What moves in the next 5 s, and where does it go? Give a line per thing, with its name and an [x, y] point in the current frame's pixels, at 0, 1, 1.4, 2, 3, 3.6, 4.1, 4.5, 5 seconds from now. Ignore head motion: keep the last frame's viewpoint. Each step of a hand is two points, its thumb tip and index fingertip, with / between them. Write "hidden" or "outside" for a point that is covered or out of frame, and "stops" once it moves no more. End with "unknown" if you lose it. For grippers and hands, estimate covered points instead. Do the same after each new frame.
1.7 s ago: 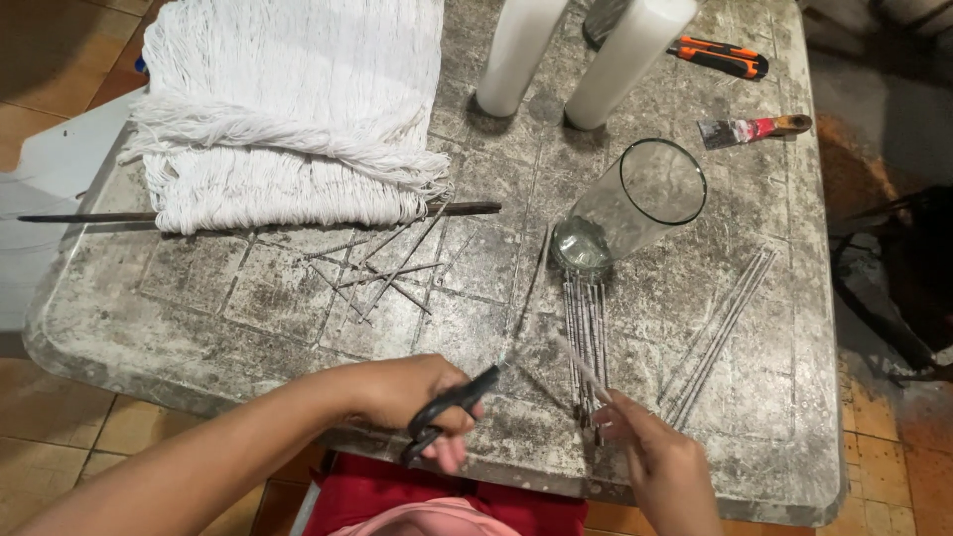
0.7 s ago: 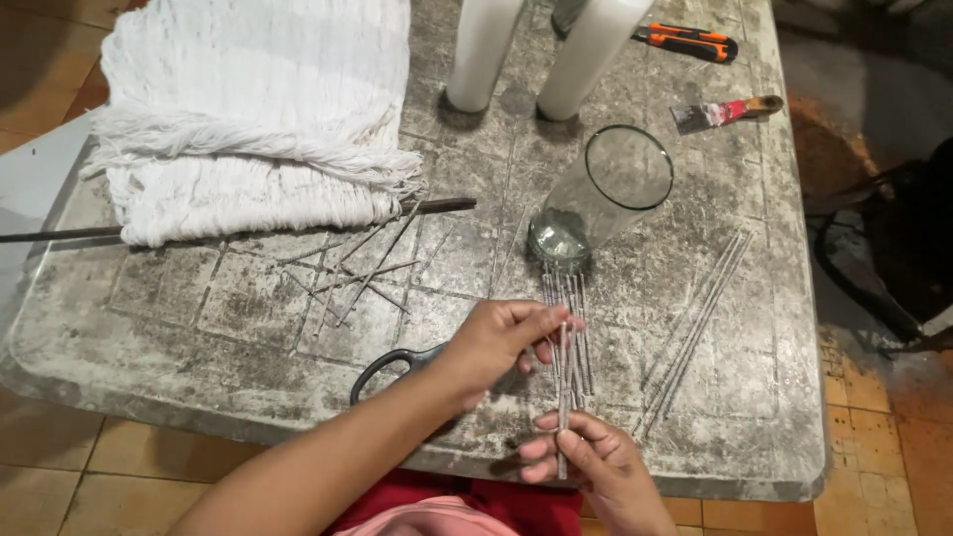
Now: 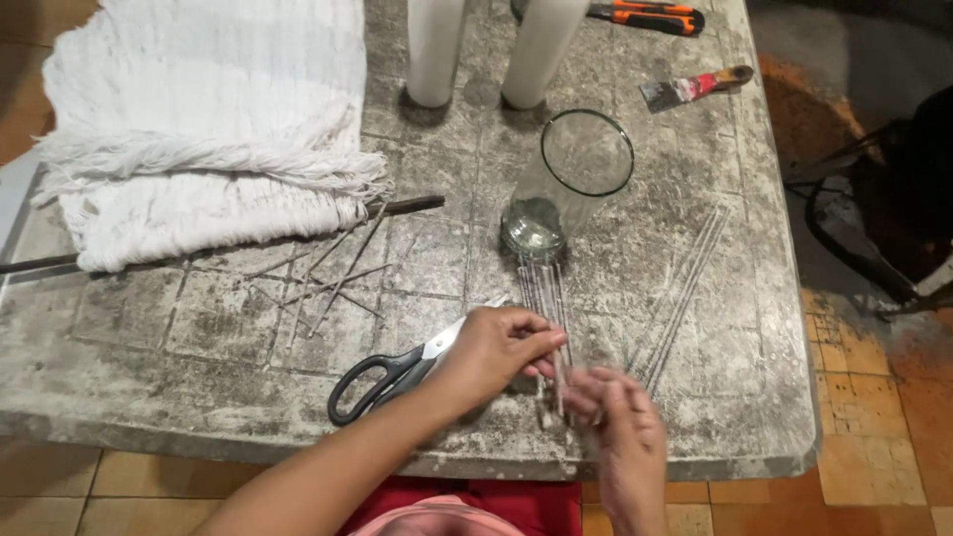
short waxed wick: [573, 380] [528, 384] [529, 369] [529, 368] [550, 377] [543, 378] [577, 369] [554, 355] [579, 366]
medium waxed wick: hidden [496, 333] [497, 297] [506, 306] [517, 349] [510, 341] [529, 357] [560, 330] [598, 336]
left hand: [558, 340]/[557, 346] [506, 323]/[522, 310] [507, 333]/[515, 314] [509, 341]/[526, 320] [526, 338]/[537, 317] [514, 344]/[534, 308] [518, 363]/[529, 363] [558, 358]/[556, 336] [568, 460]/[590, 355]
right hand: [608, 383]/[591, 373] [508, 405]/[502, 390] [503, 401]/[497, 385] [506, 404]/[501, 395] [525, 411]/[520, 395] [535, 397]/[533, 356] [579, 377]/[563, 355] [555, 388]/[535, 371] [565, 401]/[557, 387]

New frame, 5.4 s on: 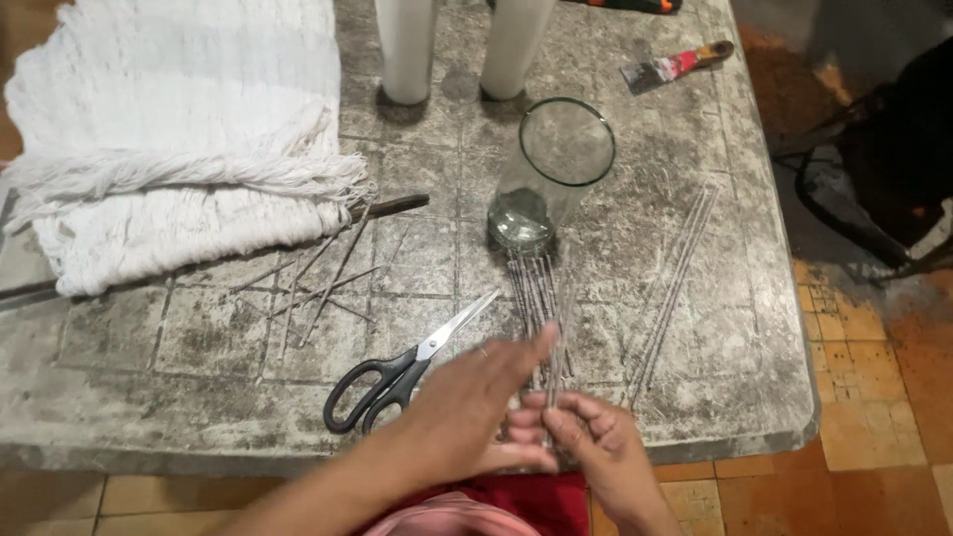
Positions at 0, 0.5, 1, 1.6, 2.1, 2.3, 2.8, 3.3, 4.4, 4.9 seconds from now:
black-handled scissors: [410, 362] [410, 362] [410, 362] [410, 362] [394, 364] [366, 392] [372, 378] [373, 374] [383, 335] [383, 335]
short waxed wick: [555, 369] [507, 401] [501, 403] [518, 360] [505, 299] [499, 285] [464, 315] [469, 314] [543, 354] [639, 352]
medium waxed wick: [558, 342] [500, 384] [495, 386] [514, 342] [497, 285] [487, 272] [450, 309] [455, 312] [540, 331] [597, 340]
left hand: [552, 458]/[551, 332] [463, 350]/[471, 351] [455, 349]/[451, 356] [454, 323]/[451, 308] [342, 429]/[345, 335] [355, 445]/[374, 408] [339, 449]/[365, 424] [345, 442]/[379, 407] [530, 319]/[542, 263] [598, 323]/[616, 305]
right hand: [550, 414]/[529, 399] [528, 460]/[507, 445] [529, 457]/[505, 443] [524, 426]/[503, 410] [521, 350]/[521, 316] [520, 344]/[518, 307] [524, 350]/[498, 318] [542, 341]/[504, 313] [545, 408]/[524, 393] [661, 384]/[637, 364]

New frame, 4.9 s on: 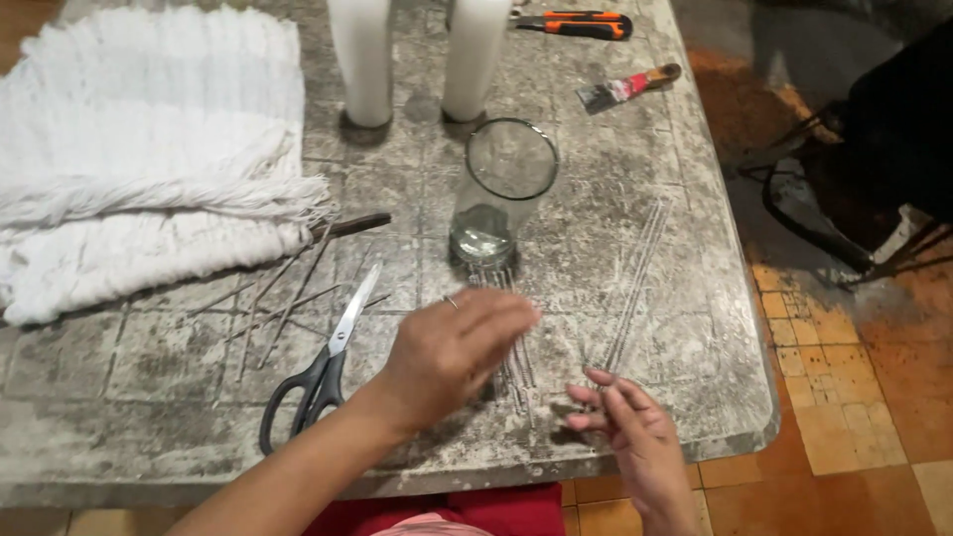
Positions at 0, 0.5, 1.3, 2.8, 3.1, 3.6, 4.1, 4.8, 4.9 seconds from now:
black-handled scissors: [328, 360] [328, 360] [328, 360] [328, 360] [328, 360] [328, 360] [328, 360] [301, 360] [301, 378]
short waxed wick: [587, 362] [700, 378] [586, 383] [552, 403] [517, 428] [507, 428] [506, 404] [485, 326] [486, 326]
long waxed wick: [633, 295] [633, 295] [594, 300] [544, 323] [500, 384] [490, 392] [490, 367] [464, 283] [463, 283]
left hand: [525, 334]/[537, 315] [589, 360]/[591, 383] [598, 338]/[615, 334] [519, 390]/[557, 305] [459, 366]/[459, 370] [465, 370]/[451, 377] [463, 328]/[444, 347] [274, 420]/[269, 317] [285, 433]/[282, 370]
right hand: [606, 392]/[586, 374] [683, 413]/[665, 394] [591, 401]/[574, 386] [551, 463]/[529, 457] [540, 484]/[517, 478] [535, 483]/[509, 482] [515, 462]/[496, 456] [502, 385]/[502, 353] [499, 379]/[501, 346]

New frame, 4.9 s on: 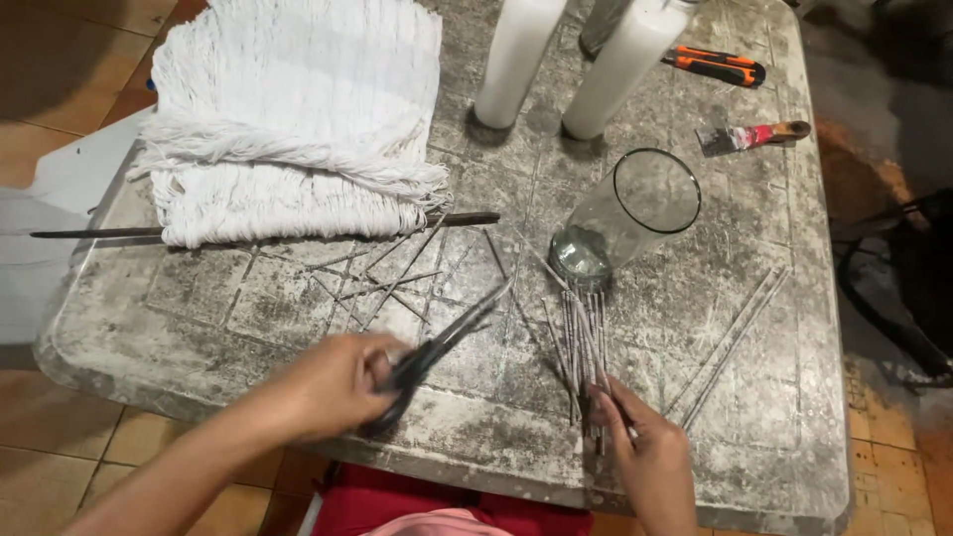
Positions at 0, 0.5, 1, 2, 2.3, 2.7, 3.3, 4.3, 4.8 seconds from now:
black-handled scissors: [420, 360] [442, 388] [438, 386] [468, 340] stops
short waxed wick: [593, 350] [544, 364] [538, 365] [599, 386] [610, 407] [629, 413] [699, 414] [588, 386] [565, 397]
long waxed wick: [572, 302] [514, 337] [505, 344] [612, 367] [633, 380] [630, 358] [571, 336] stops
thin waxed wick piece: hidden hidden hidden [432, 250] [432, 250] [432, 250] [422, 242] [558, 408] [549, 384]
left hand: [405, 410]/[402, 348] [415, 444]/[431, 431] [411, 436]/[429, 420] [611, 392]/[608, 364] [631, 399]/[638, 373] [609, 364]/[625, 350] [485, 297]/[511, 279] [551, 419]/[566, 419] [560, 381]/[574, 351]
right hand: [599, 406]/[603, 373] [580, 428]/[574, 378] [586, 417]/[570, 379] [585, 439]/[562, 425] [597, 439]/[572, 425] [634, 427]/[605, 406] [704, 429]/[681, 408] [553, 430]/[548, 405] [548, 434]/[534, 410]

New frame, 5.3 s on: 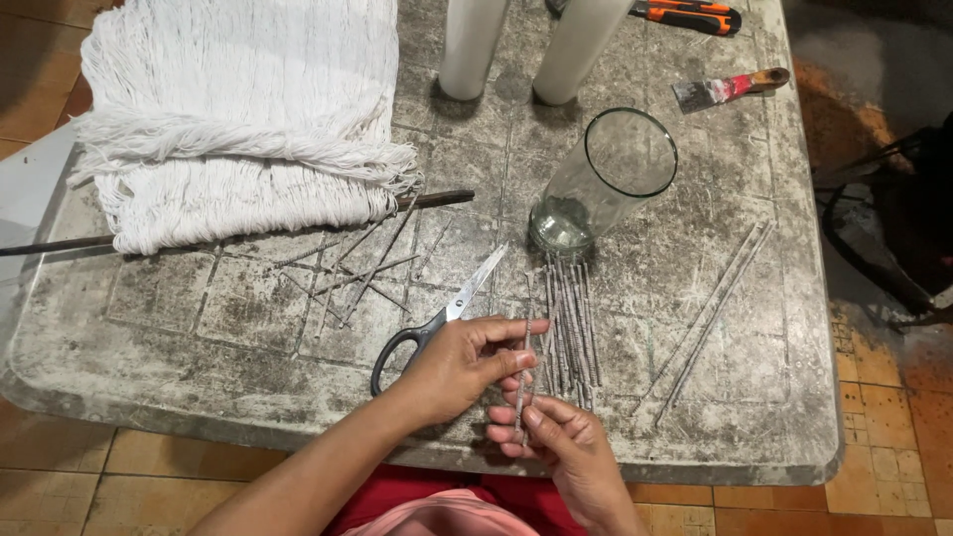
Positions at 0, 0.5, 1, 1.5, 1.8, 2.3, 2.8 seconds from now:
short waxed wick: [541, 372] [536, 366] [547, 380] [530, 385] [541, 381] [561, 364] [553, 361]
thin waxed wick piece: [524, 365] [524, 374] [518, 358] [528, 378] [542, 373] [564, 356] [553, 352]
left hand: [533, 358]/[548, 328] [535, 367]/[534, 345] [521, 363]/[531, 339] [536, 382]/[528, 363] [542, 385]/[536, 369] [547, 448]/[565, 347] [552, 457]/[546, 379]
right hand: [526, 413]/[507, 389] [525, 413]/[506, 394] [547, 399]/[526, 380] [533, 402]/[513, 386] [538, 399]/[518, 383] [548, 404]/[531, 391] [539, 421]/[520, 405]

